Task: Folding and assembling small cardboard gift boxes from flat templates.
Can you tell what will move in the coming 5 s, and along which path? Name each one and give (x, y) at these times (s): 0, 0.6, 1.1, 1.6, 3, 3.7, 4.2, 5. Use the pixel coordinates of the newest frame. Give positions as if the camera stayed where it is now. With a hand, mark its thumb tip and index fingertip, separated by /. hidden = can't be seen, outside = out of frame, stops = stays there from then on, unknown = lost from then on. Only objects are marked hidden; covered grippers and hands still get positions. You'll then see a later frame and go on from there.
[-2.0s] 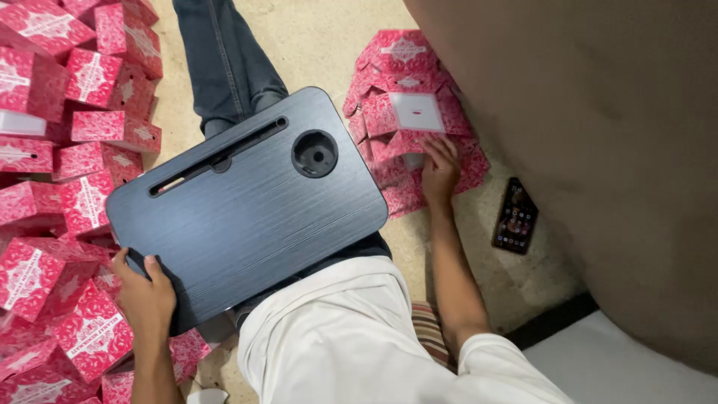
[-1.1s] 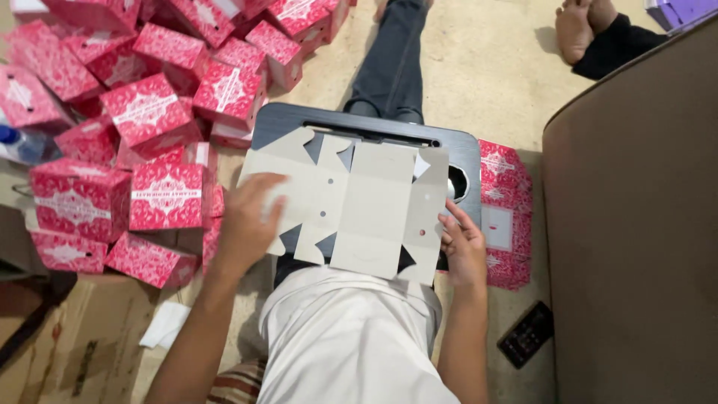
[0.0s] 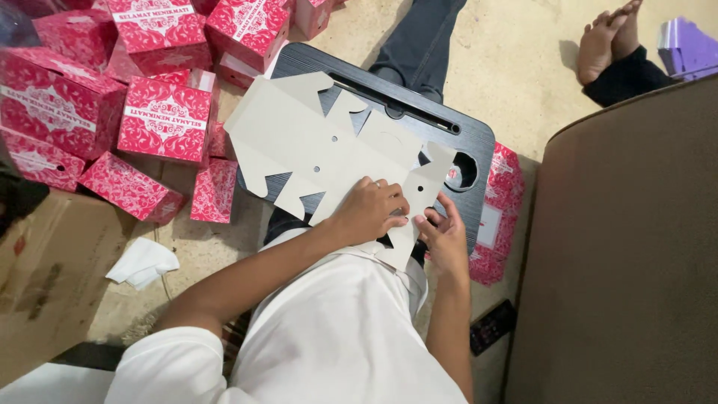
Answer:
pink patterned cardboard box template: (340, 163) (339, 165) (346, 164) (339, 167) (340, 162) (350, 174) (337, 163) (347, 141)
left hand: (405, 223)/(400, 212) (404, 215)/(398, 209) (406, 200)/(407, 201) (409, 209)/(408, 208) (387, 291)/(395, 286) (338, 119)/(356, 96) (388, 210)/(411, 168) (401, 205)/(399, 158)
right hand: (417, 218)/(435, 191) (418, 217)/(433, 192) (428, 215)/(439, 199) (433, 216)/(433, 198) (412, 207)/(418, 193) (416, 207)/(419, 193) (397, 208)/(406, 196) (404, 206)/(409, 204)

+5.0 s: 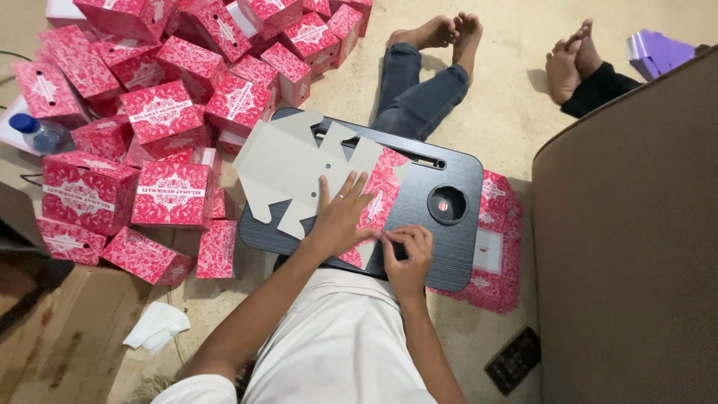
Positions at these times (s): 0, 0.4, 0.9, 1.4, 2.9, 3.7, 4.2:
pink patterned cardboard box template: (322, 185) (323, 186) (322, 184) (321, 184) (330, 170) (328, 173) (327, 178)
right hand: (382, 236)/(386, 234) (377, 242)/(381, 245) (384, 228)/(385, 227) (395, 201)/(397, 203) (369, 222)/(394, 175) (390, 204)/(398, 176) (395, 201)/(395, 179)

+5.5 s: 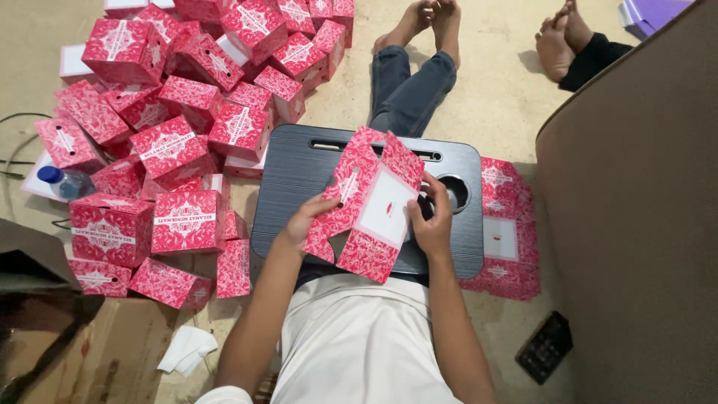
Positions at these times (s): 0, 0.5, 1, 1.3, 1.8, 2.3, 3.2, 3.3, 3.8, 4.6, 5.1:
pink patterned cardboard box template: (368, 205) (341, 202) (331, 206) (335, 200) (336, 199) (335, 201) (339, 197) (345, 199) (346, 202) (353, 201) (384, 192)
left hand: (340, 202)/(349, 193) (303, 199)/(289, 173) (361, 237)/(355, 197) (366, 234)/(362, 197) (368, 237)/(363, 196) (367, 237)/(364, 198) (367, 239)/(373, 207) (369, 241)/(374, 210) (369, 244)/(376, 214) (367, 237)/(374, 187) (323, 200)/(329, 214)
right hand: (409, 198)/(426, 172) (394, 206)/(406, 180) (388, 211)/(395, 191) (374, 222)/(384, 186) (379, 213)/(392, 178) (385, 204)/(402, 177) (380, 210)/(399, 175) (388, 204)/(405, 175) (395, 207)/(402, 187) (391, 219)/(399, 214) (387, 248)/(375, 244)

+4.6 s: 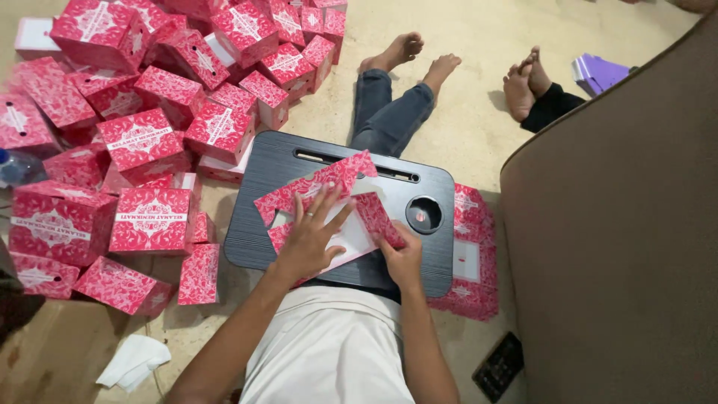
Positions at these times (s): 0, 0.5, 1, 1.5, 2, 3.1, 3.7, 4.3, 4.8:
pink patterned cardboard box template: (333, 213) (371, 207) (321, 224) (319, 226) (318, 221) (322, 213) (319, 212) stops
left hand: (344, 251)/(357, 201) (310, 210)/(315, 224) (219, 215)/(245, 207) (307, 252)/(304, 209) (318, 251)/(300, 204) (314, 249)/(314, 200) (359, 264)/(363, 227) (360, 259)/(365, 225) (358, 259)/(369, 220)
right hand: (369, 234)/(377, 230) (367, 263)/(356, 258) (345, 353)/(325, 314) (410, 271)/(418, 283) (402, 260)/(409, 264) (371, 265)/(368, 252) (353, 272)/(357, 257) (365, 261)/(360, 251) (383, 227)/(377, 217)

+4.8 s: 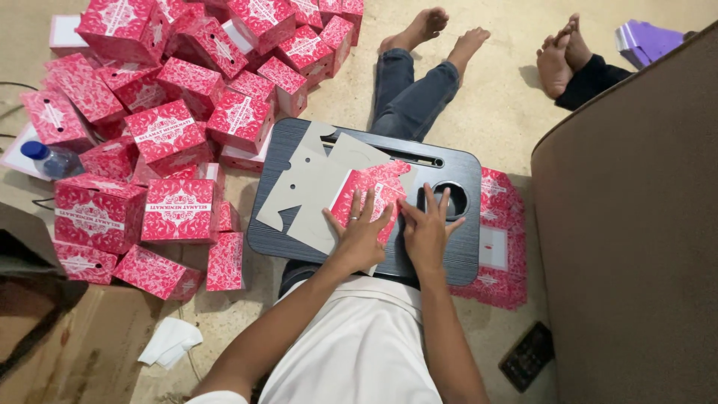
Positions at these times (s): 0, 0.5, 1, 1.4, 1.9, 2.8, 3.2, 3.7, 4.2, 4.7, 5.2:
pink patterned cardboard box template: (334, 199) (335, 200) (339, 201) (339, 200) (336, 198) (336, 198) (336, 197) (338, 197) (363, 186) (373, 174) (359, 166)
left hand: (379, 248)/(390, 208) (380, 247)/(388, 211) (355, 220)/(352, 188) (356, 225)/(350, 208) (353, 221)/(348, 209) (354, 219)/(348, 208) (360, 222)/(350, 209) (361, 224)/(360, 210) (397, 262)/(387, 270) (349, 245)/(371, 245) (377, 249)/(376, 203)
right hand: (404, 215)/(398, 205) (398, 237)/(389, 221) (386, 245)/(384, 234) (382, 247)/(388, 245) (386, 233)/(391, 238) (386, 220)/(390, 222) (388, 219)/(390, 220) (388, 221)/(391, 222) (409, 227)/(410, 219) (440, 217)/(435, 208) (405, 219)/(403, 210)

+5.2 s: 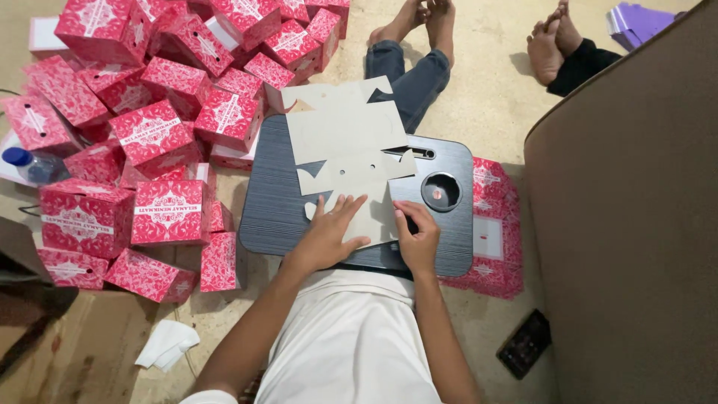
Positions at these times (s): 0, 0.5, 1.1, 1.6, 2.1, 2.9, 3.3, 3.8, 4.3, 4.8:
pink patterned cardboard box template: (348, 159) (373, 162) (369, 157) (379, 161) (385, 168) (387, 172) (384, 180) (375, 194) (371, 197) (373, 191)
left hand: (370, 242)/(366, 197) (364, 232)/(371, 218) (366, 250)/(371, 214) (370, 235)/(357, 221) (364, 241)/(369, 202) (356, 262)/(366, 204) (329, 268)/(351, 213) (288, 263)/(327, 226) (384, 268)/(388, 221) (375, 265)/(380, 220)
right hand: (396, 211)/(394, 202) (375, 250)/(367, 234) (372, 216)/(396, 186) (380, 232)/(417, 202) (360, 240)/(393, 202) (363, 246)/(385, 207) (358, 266)/(379, 223) (352, 257)/(356, 231) (362, 258)/(368, 218) (375, 254)/(395, 215)

